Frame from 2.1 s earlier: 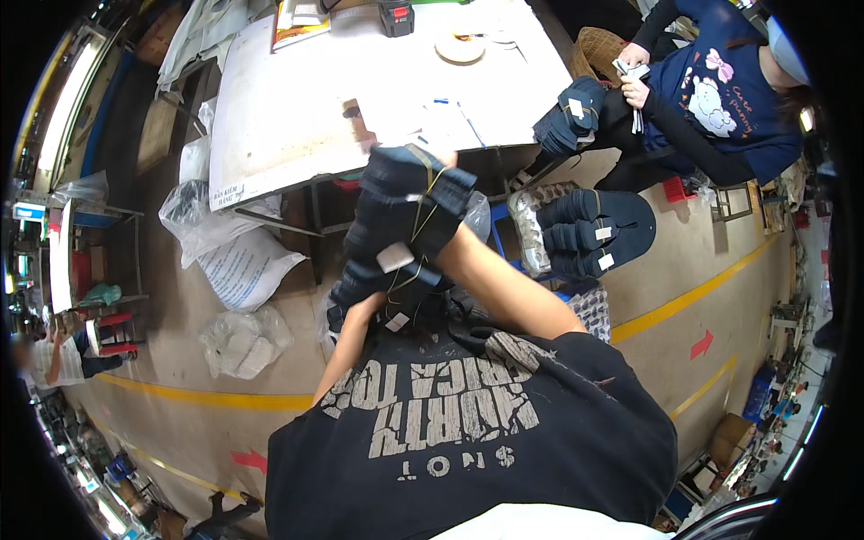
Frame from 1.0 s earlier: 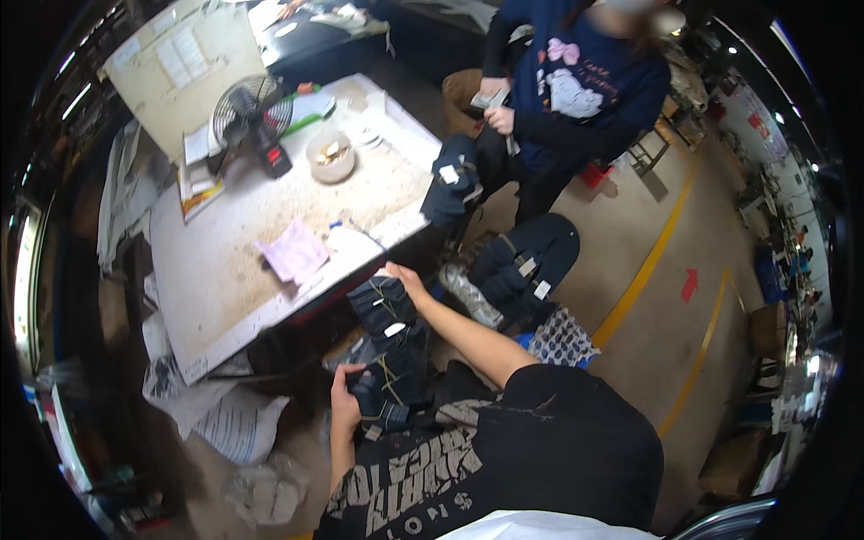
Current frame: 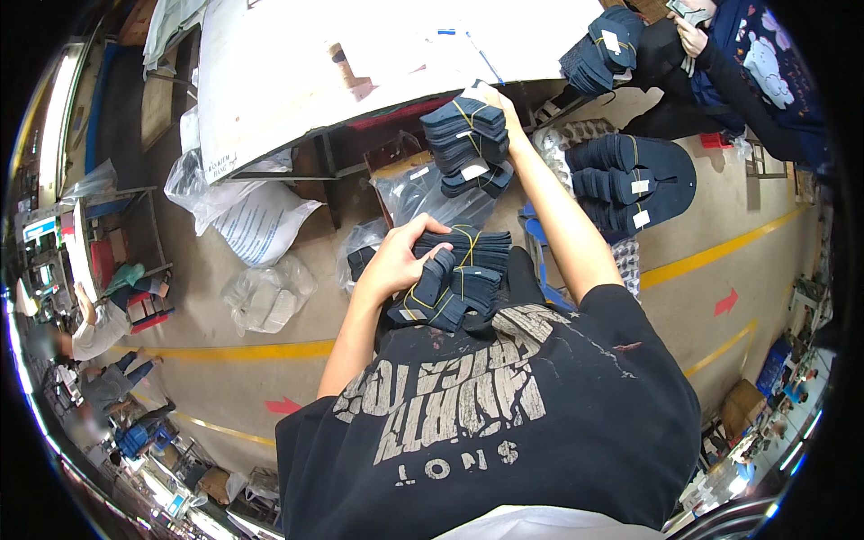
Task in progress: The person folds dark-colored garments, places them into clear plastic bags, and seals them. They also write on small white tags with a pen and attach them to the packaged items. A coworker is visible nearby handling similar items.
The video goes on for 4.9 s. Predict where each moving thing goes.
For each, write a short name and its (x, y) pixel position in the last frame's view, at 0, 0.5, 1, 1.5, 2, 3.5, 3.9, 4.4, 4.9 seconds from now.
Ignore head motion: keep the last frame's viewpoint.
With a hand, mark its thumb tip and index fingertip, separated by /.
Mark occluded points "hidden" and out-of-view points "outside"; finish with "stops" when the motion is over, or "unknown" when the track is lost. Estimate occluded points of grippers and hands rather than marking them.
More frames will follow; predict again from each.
banded bundle of dark fabric pieces: (467, 143) (468, 209) (452, 167) (426, 167) (422, 200) (447, 198) stops
banded bundle of dark fabric pieces: (455, 279) (460, 277) (465, 284) (462, 284) (452, 279) (438, 275) (437, 268) (437, 240) (442, 235)
clear plastic bag: (421, 197) (421, 197) (409, 191) (408, 183) (410, 196) (424, 189) (442, 186) (447, 203) (434, 192)
left hand: (451, 249)/(443, 233) (457, 250)/(450, 234) (458, 259)/(454, 238) (459, 260)/(456, 240) (451, 257)/(447, 238) (432, 250)/(425, 235) (430, 245)/(424, 229) (424, 224)/(413, 217) (430, 226)/(421, 210)
right hand: (472, 96)/(461, 100) (440, 197)/(446, 178) (433, 141)/(447, 134) (423, 123)/(431, 127) (413, 194)/(423, 178) (461, 173)/(462, 159) (500, 180)/(503, 176) (502, 197)/(496, 200) (458, 249)/(453, 201)

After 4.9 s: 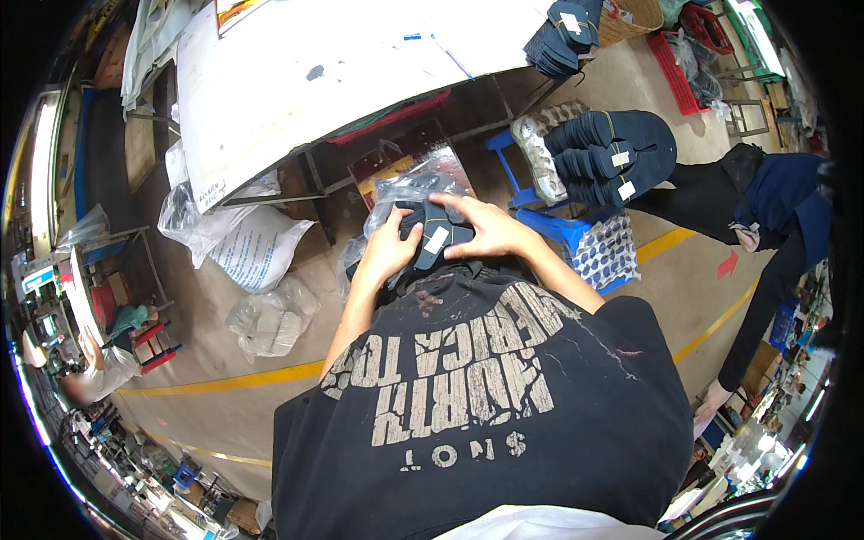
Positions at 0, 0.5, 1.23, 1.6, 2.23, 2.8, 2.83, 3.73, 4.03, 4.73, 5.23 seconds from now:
banded bundle of dark fabric pieces: (432, 235) (428, 217) (437, 225) (392, 253) (392, 253) (392, 253) (392, 253) hidden hidden hidden hidden
clear plastic bag: (419, 193) (405, 210) (417, 218) (419, 219) (399, 238) (412, 231) (411, 231) (430, 203) (431, 196) (403, 202) (381, 224)
white tag: hidden hidden hidden hidden hidden (434, 67) (433, 67) (354, 249) hidden hidden hidden
left hand: (419, 227)/(408, 213) (410, 265)/(414, 257) (387, 237)/(373, 233) (355, 236)/(361, 240) (320, 267)/(326, 285) (342, 267)/(347, 281) (343, 267)/(346, 281) (337, 237)/(345, 238) (348, 238)/(350, 236) (391, 238)/(378, 220) (355, 274)/(359, 275)
right hand: (449, 245)/(437, 199) (448, 224)/(437, 184) (450, 249)/(445, 207) (477, 198)/(478, 191) (460, 166)/(461, 165) (446, 97)/(438, 76) (446, 97)/(437, 77) (378, 253)/(376, 247) (390, 261)/(375, 258) (414, 224)/(414, 223) (342, 279)/(337, 279)

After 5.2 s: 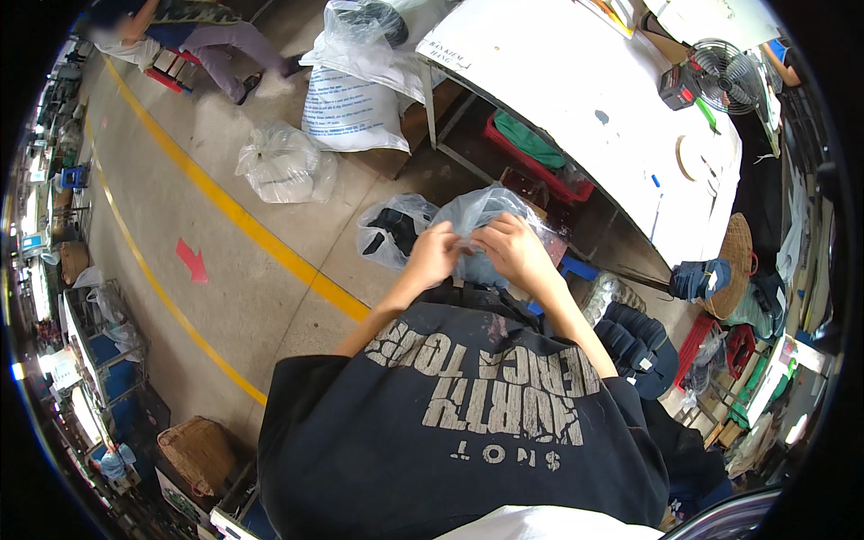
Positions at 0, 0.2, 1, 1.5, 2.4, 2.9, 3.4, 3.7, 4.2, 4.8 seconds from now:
clear plastic bag: (486, 227) (423, 224) (319, 197) (334, 189) (353, 179) stops
clear plastic bag with dark pieces: (365, 34) (365, 34) (365, 34) (365, 34) (365, 34) (365, 34) (371, 25) (382, 19) (375, 94) (584, 256)
white tag: hidden hidden hidden hidden (342, 281) (352, 134) (338, 77) (330, 46) (286, 114) (472, 300)
left hand: (465, 244)/(464, 248) (399, 218)/(405, 228) (291, 191)/(293, 193) (291, 178)/(293, 179) (333, 253)/(334, 244) (348, 96)/(341, 96) (338, 47)/(341, 49) (323, 17)/(325, 24) (284, 57)/(292, 71) (479, 230)/(476, 267)
right hand: (482, 245)/(479, 240) (506, 208)/(503, 201) (547, 242)/(547, 244) (552, 247)/(548, 251) (539, 127)/(535, 127) (527, 82)/(533, 88) (516, 84)/(525, 83) (511, 83)/(521, 83) (507, 78)/(517, 79) (481, 305)/(464, 284)

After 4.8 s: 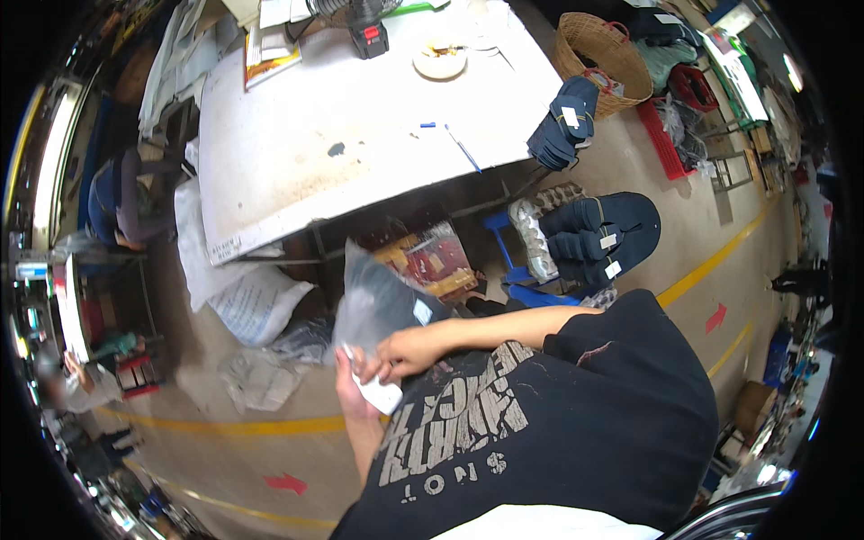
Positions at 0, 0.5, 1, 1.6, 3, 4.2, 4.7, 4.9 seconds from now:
clear plastic bag with dark pieces: (381, 308) (431, 276) (437, 277) (420, 273) (405, 271) (390, 319) (442, 303) (442, 303)
white tag: (378, 390) (435, 352) hidden hidden hidden hidden (410, 336) (413, 332)
left hand: (334, 348)/(357, 370) (385, 299)/(395, 293) (422, 289)/(400, 286) (368, 281)/(349, 267) (398, 319)/(370, 276) (366, 311)/(359, 297) (347, 292)/(373, 261) (346, 291)/(369, 256)
right hand: (392, 384)/(367, 383) (465, 293)/(473, 297) (477, 257)/(484, 261) (438, 291)/(438, 283) (398, 262)/(397, 258) (397, 277)/(386, 277) (432, 292)/(409, 298) (450, 234)/(431, 240)

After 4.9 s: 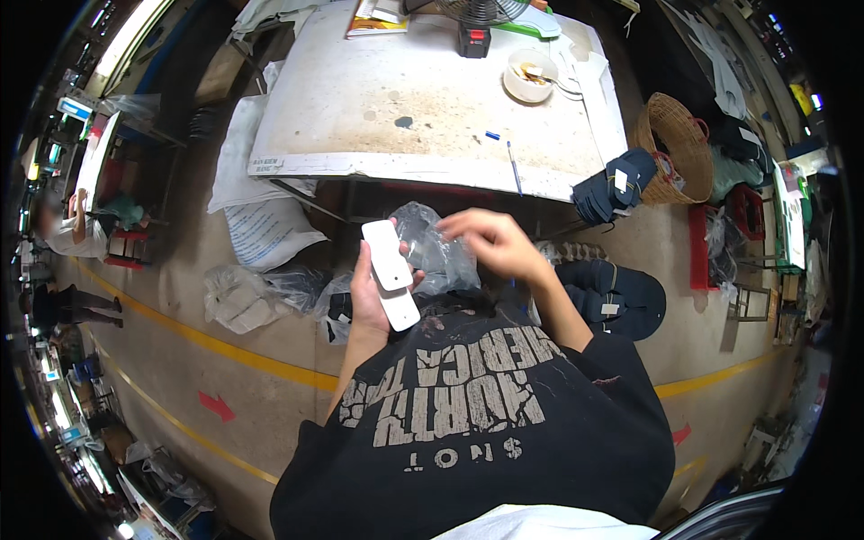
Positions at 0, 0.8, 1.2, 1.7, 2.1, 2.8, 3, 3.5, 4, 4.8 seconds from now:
blue and white pen: (514, 167) (527, 212) (500, 275) (504, 285) (493, 296) (494, 296) (503, 286) (522, 198) (526, 158) (527, 162)
white tag: (400, 308) (397, 310) (405, 313) (415, 321) (416, 325) (417, 326) (416, 324) (424, 226) hidden hidden
white tag: (386, 254) (390, 245) (403, 249) (418, 257) (414, 260) (417, 262) (415, 257) (435, 179) hidden hidden
left hand: (357, 244)/(391, 224) (359, 239)/(399, 211) (372, 240)/(418, 213) (388, 243)/(429, 220) (386, 247)/(425, 224) (389, 248)/(427, 226) (389, 243)/(422, 222) (414, 174)/(422, 177) (388, 190)/(389, 181) (364, 289)/(365, 260)
right hand: (471, 235)/(451, 233) (504, 193)/(511, 203) (452, 247)/(454, 256) (467, 247)/(454, 261) (450, 258)/(458, 276) (451, 261)/(456, 276) (470, 248)/(468, 272) (511, 202)/(518, 202) (527, 171)/(532, 151) (608, 192)/(642, 192)

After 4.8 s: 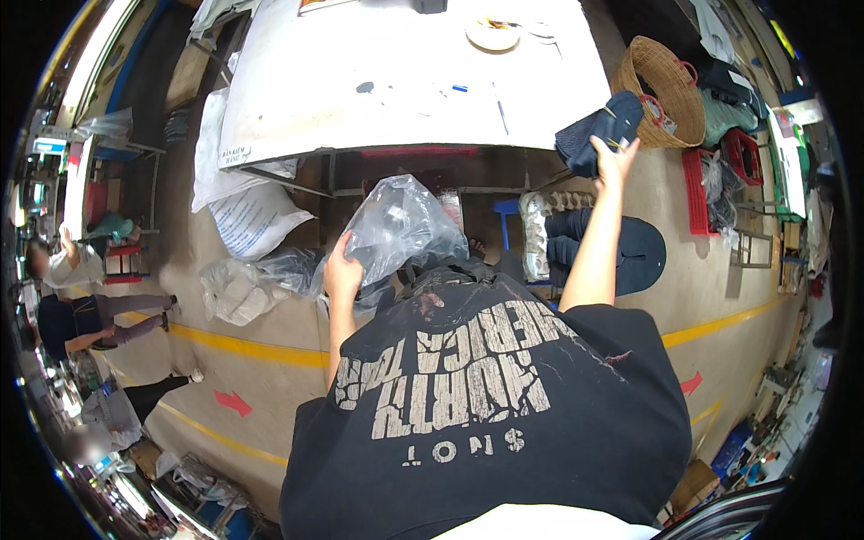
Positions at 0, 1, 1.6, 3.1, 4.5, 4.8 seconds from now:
clear plastic bag with dark pieces: (401, 229) (375, 195) (379, 227) (374, 222) (374, 244) (377, 238)
banded stack of navy fabric pieces: (599, 134) (438, 254) (417, 229) (391, 234) stops
white tag: hidden hidden hidden (375, 207) (424, 219) (415, 211)
left hand: (348, 263)/(346, 234) (379, 251)/(369, 191) (390, 266)/(391, 207) (376, 230)/(382, 239) (374, 247)/(382, 254) (394, 236)/(398, 244)
right hand: (593, 136)/(630, 133) (463, 235)/(442, 242) (413, 224)/(397, 236) (394, 224)/(385, 207) (430, 234)/(438, 210) (427, 228)/(431, 204)

